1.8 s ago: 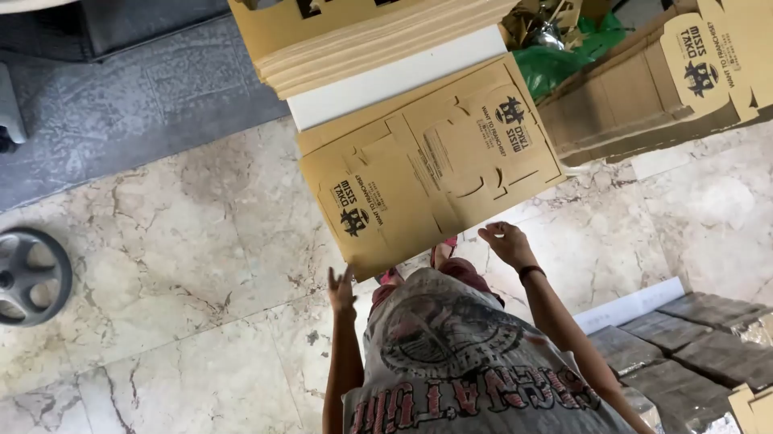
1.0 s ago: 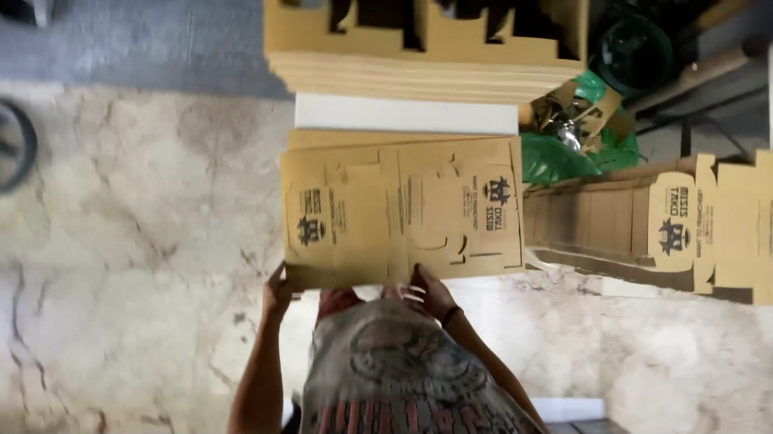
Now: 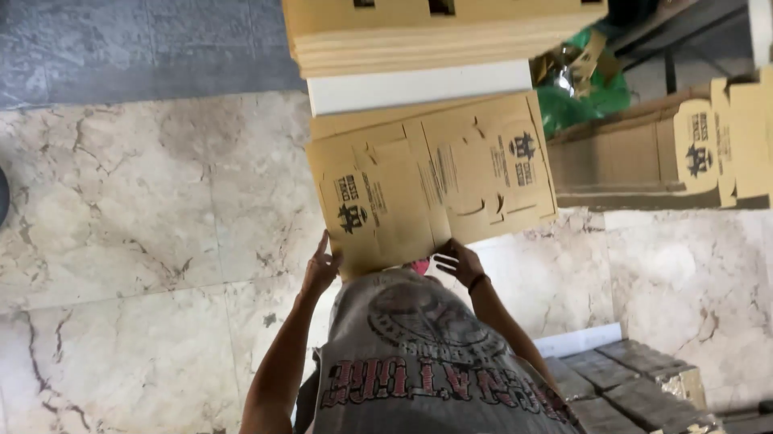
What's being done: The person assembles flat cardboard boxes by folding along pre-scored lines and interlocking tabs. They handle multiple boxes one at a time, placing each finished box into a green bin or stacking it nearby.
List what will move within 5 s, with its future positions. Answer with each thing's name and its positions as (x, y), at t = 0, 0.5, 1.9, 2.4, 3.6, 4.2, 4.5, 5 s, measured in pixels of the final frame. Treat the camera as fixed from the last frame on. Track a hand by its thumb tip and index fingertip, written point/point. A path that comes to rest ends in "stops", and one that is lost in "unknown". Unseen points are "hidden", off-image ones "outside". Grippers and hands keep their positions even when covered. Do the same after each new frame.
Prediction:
die-cut cardboard sheets (outer frame): (431, 183) (442, 176) (442, 179) (445, 179) (443, 182) (455, 165) (446, 173) (451, 174)
left hand: (339, 255)/(325, 230) (344, 259)/(329, 230) (436, 228)/(413, 181) (400, 229)/(415, 191) (390, 216)/(411, 194) (415, 252)/(380, 210) (363, 231)/(326, 237) (356, 234)/(345, 238)
right hand: (450, 239)/(441, 245) (458, 227)/(446, 226) (448, 233)/(445, 254) (438, 239)/(426, 259) (412, 248)/(414, 244) (536, 217)/(538, 221) (542, 177)/(549, 178) (562, 165)/(568, 162)

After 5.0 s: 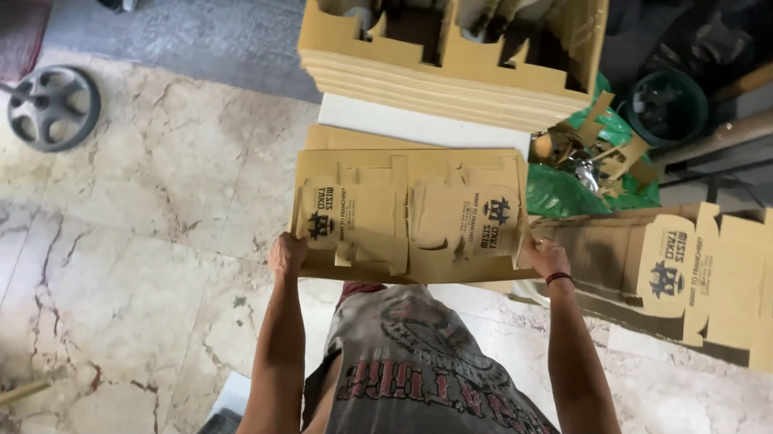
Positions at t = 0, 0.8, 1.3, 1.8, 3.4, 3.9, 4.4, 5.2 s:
die-cut cardboard sheets (outer frame): (411, 215) (424, 227) (474, 192) (468, 237) (515, 210) (483, 231) (499, 186) (471, 217)
left hand: (306, 237)/(297, 238) (301, 231)/(299, 219) (315, 138)/(311, 114) (334, 200)/(327, 189) (323, 112)/(319, 77) (351, 179)/(353, 159) (328, 113)/(324, 84) (304, 149)/(302, 126)
right hand: (521, 242)/(534, 243) (562, 258)/(565, 264) (683, 231)/(684, 221) (609, 276)/(610, 286) unknown

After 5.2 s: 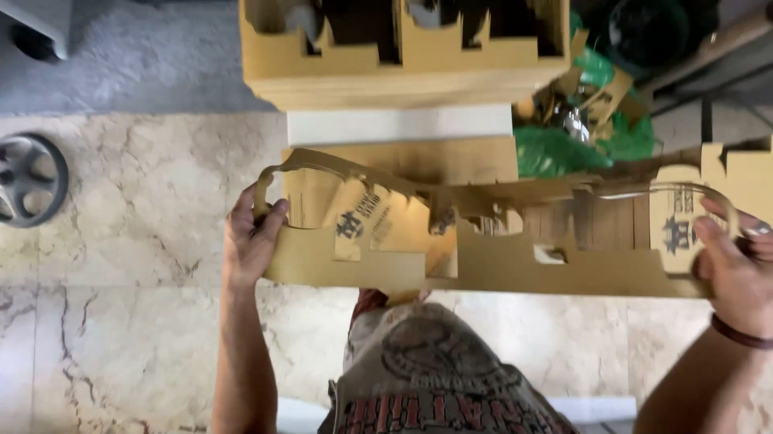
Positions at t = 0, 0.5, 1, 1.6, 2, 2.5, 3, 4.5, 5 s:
die-cut cardboard sheets (outer frame): (471, 231) (460, 53) outside outside outside outside outside (426, 5) (426, 5)
left hand: (280, 201)/(272, 174) outside outside (288, 85)/(289, 18) (291, 85)/(288, 17) (249, 13)/(249, 27) (246, 21)/(251, 17) (287, 67)/outside (357, 209)/(328, 184)

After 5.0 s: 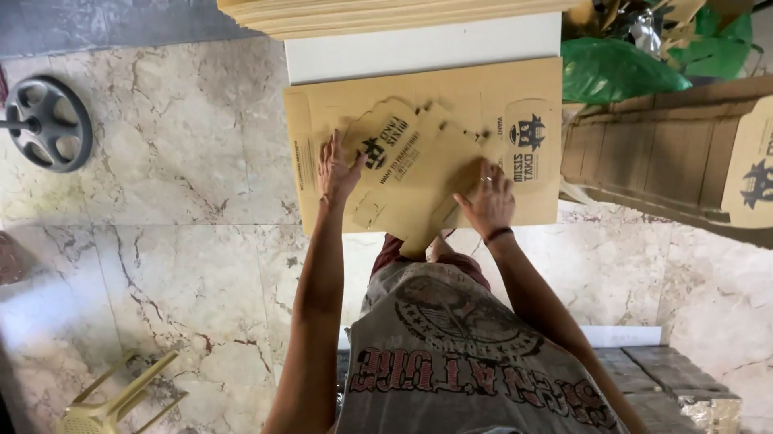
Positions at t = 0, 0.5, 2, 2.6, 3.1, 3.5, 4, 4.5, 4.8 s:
bunch of printed box blanks: (413, 172) (408, 178) (679, 154) outside (761, 148) (759, 159) (759, 159) hidden hidden
left hand: (369, 156)/(337, 129) (379, 149)/(376, 107) (590, 128)/(617, 98) outside (751, 68)/outside (600, 79)/(621, 51) (311, 138)/(289, 120) (301, 95)/(296, 79) (296, 90)/(292, 77)
right hand: (458, 196)/(486, 161) (455, 220)/(468, 229) (718, 238)/(740, 225) outside outside outside (538, 198)/(552, 195) (537, 198)/(545, 201) (535, 201)/(542, 203)

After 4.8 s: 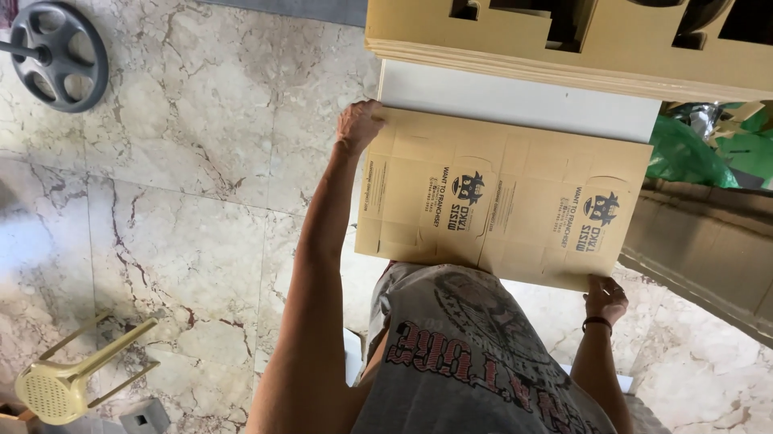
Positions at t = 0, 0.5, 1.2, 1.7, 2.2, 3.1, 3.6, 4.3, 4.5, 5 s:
bunch of printed cardboard sheets: (499, 199) (497, 201) (495, 200) (495, 199) (495, 196) (496, 190) (495, 195) (481, 192) (480, 192) (487, 189)
left hand: (385, 119)/(382, 103) (386, 122)/(379, 109) (384, 124)/(376, 109) (384, 121)/(376, 107) (382, 127)/(378, 122) (381, 113)/(384, 95) (379, 116)/(385, 103) (369, 204)/(365, 201) (367, 228)/(373, 213) (370, 226)/(364, 214)

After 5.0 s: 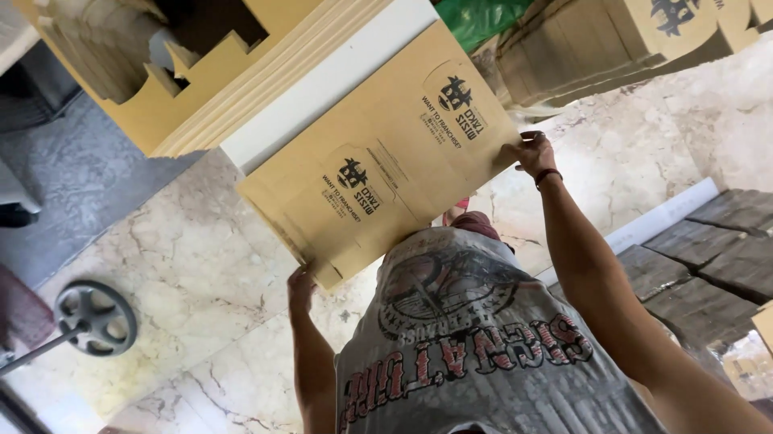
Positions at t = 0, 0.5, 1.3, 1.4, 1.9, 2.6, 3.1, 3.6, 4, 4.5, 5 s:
bunch of printed cardboard sheets: (380, 159) (378, 165) (367, 159) (371, 154) (375, 156) (360, 168) (350, 166) (364, 176) stops
left hand: (314, 264)/(308, 260) (310, 274)/(307, 268) (326, 266)/(333, 255) (339, 254)/(346, 244) (324, 244)/(325, 241) (333, 256)/(338, 254) (317, 272)/(315, 272) (382, 233)/(378, 243) (465, 150)/(411, 111) (451, 158)/(437, 117) (437, 158)/(444, 116)
right hand: (503, 144)/(522, 137) (496, 143)/(509, 137) (524, 143)/(489, 160) (526, 143)/(489, 159) (500, 148)/(498, 154) (492, 139)/(490, 153) (457, 145)/(461, 147) (467, 156)/(490, 155) (477, 148)/(486, 157) (446, 93)/(459, 97) (392, 83)/(427, 102)

